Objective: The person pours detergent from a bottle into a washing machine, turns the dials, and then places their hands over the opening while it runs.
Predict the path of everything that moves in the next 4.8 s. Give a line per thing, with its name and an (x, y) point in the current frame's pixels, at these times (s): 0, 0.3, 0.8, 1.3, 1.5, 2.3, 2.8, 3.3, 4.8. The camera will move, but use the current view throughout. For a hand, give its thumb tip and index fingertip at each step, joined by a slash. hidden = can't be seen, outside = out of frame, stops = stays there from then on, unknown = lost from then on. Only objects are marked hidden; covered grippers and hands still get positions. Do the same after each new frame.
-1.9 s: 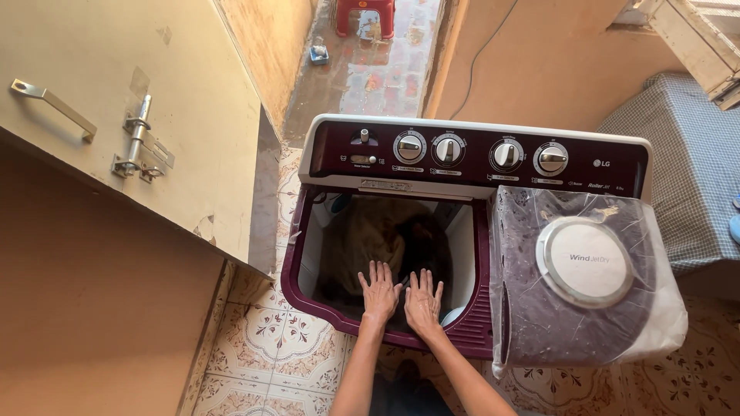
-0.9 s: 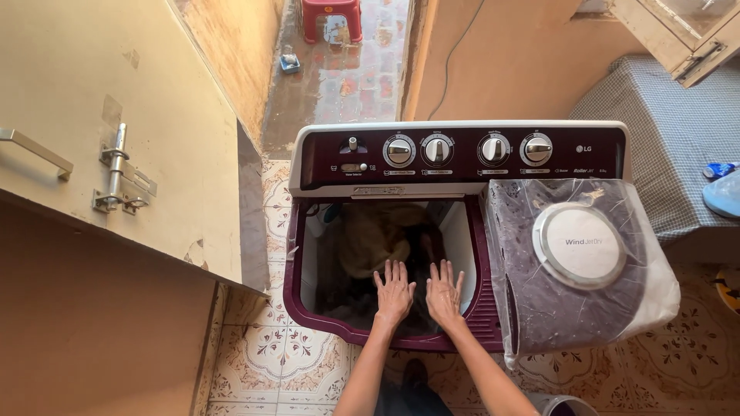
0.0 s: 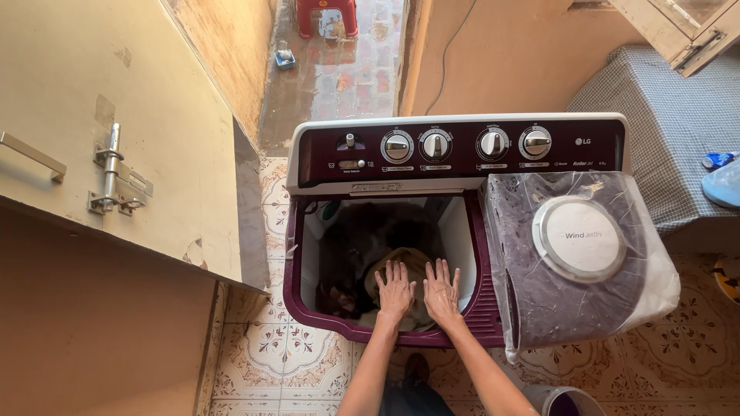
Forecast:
left hand: (414, 282)/(400, 261) (415, 281)/(401, 261) (416, 282)/(402, 262) (418, 284)/(405, 263) (418, 284)/(405, 263) (417, 283)/(404, 262) (417, 268)/(402, 245) (408, 303)/(388, 278) unknown
right hand: (426, 280)/(430, 262) (425, 280)/(428, 262) (424, 282)/(427, 262) (422, 282)/(425, 263) (423, 282)/(426, 263) (423, 282)/(427, 263) (420, 277)/(427, 256) (411, 314)/(414, 284) (413, 324)/(418, 292)

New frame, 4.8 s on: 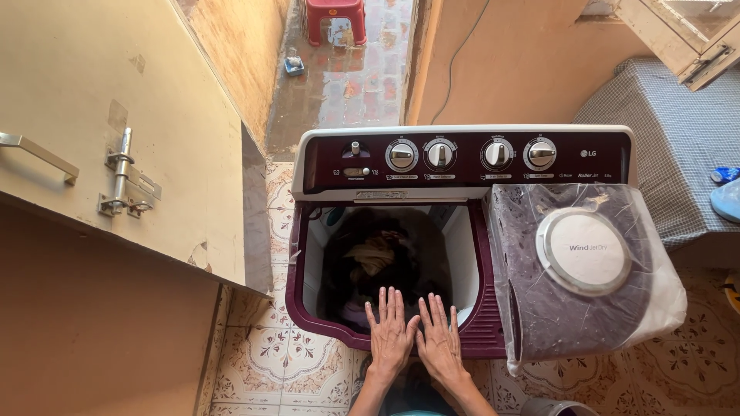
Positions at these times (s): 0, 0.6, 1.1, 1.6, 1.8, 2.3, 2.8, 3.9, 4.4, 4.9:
right hand: (417, 330)/(423, 298) (416, 328)/(424, 296) (416, 327)/(425, 296) (416, 328)/(424, 296) (416, 328)/(424, 296) (416, 327)/(425, 295) (416, 326)/(425, 295) (415, 315)/(427, 287) unknown

